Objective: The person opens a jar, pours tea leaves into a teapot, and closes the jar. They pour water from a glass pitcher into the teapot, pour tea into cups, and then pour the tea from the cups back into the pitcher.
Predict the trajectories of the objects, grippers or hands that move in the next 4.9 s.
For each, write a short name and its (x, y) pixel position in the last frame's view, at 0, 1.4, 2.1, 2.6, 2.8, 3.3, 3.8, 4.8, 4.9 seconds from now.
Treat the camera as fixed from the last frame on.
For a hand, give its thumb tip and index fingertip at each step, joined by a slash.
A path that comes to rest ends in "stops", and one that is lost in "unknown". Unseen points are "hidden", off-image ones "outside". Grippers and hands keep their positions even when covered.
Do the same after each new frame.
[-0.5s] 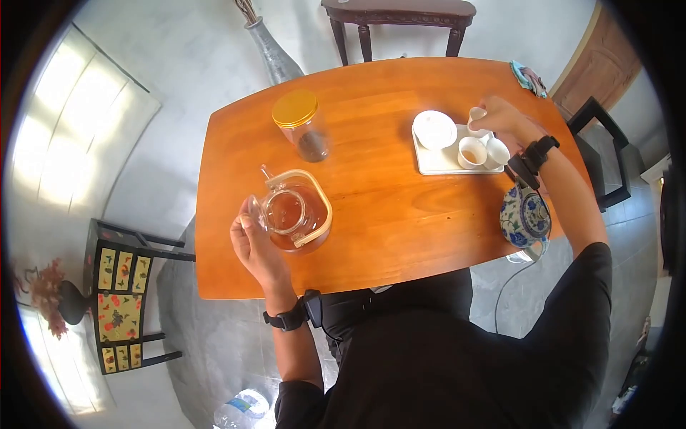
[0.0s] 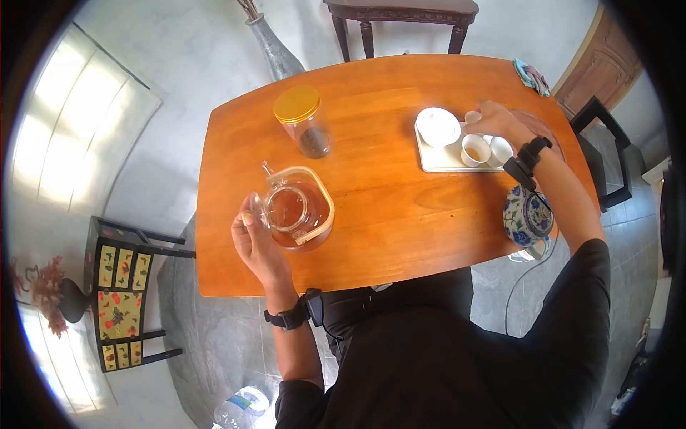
glass pitcher lid: (258, 210) (261, 211) (263, 212) (262, 214) (263, 214) (255, 217) (254, 219) (273, 208) (273, 208)
white teacup: (475, 150) (470, 149) (482, 139) (455, 129) (359, 167) (285, 191) (275, 173) (480, 145) (473, 146)
left hand: (247, 214)/(252, 202) (252, 215)/(255, 203) (251, 215)/(253, 201) (247, 217)/(252, 204) (248, 217)/(251, 205) (241, 221)/(247, 207) (241, 222)/(246, 209) (267, 209)/(259, 197) (268, 209)/(259, 197)
right hand: (469, 129)/(480, 113) (470, 158)/(478, 126) (480, 149)/(490, 120) (452, 139)/(453, 111) (359, 187)/(350, 151) (291, 194)/(279, 179) (279, 202)/(265, 192) (480, 153)/(483, 126) (472, 155)/(479, 124)

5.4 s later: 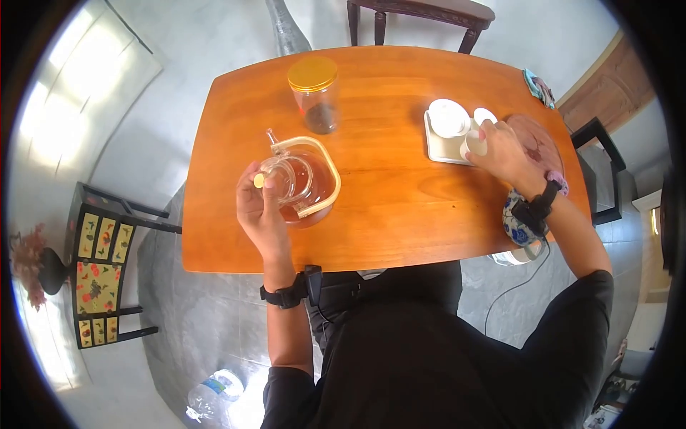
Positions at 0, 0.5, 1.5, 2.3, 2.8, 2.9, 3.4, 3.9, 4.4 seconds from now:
right hand: (472, 151)/(487, 138) (471, 152)/(485, 140) (480, 144)/(497, 138) (501, 142)/(512, 133) (493, 145)/(509, 139) (495, 146)/(506, 142) (515, 157)/(522, 146) (502, 162)/(506, 141) (561, 155)/(559, 137)

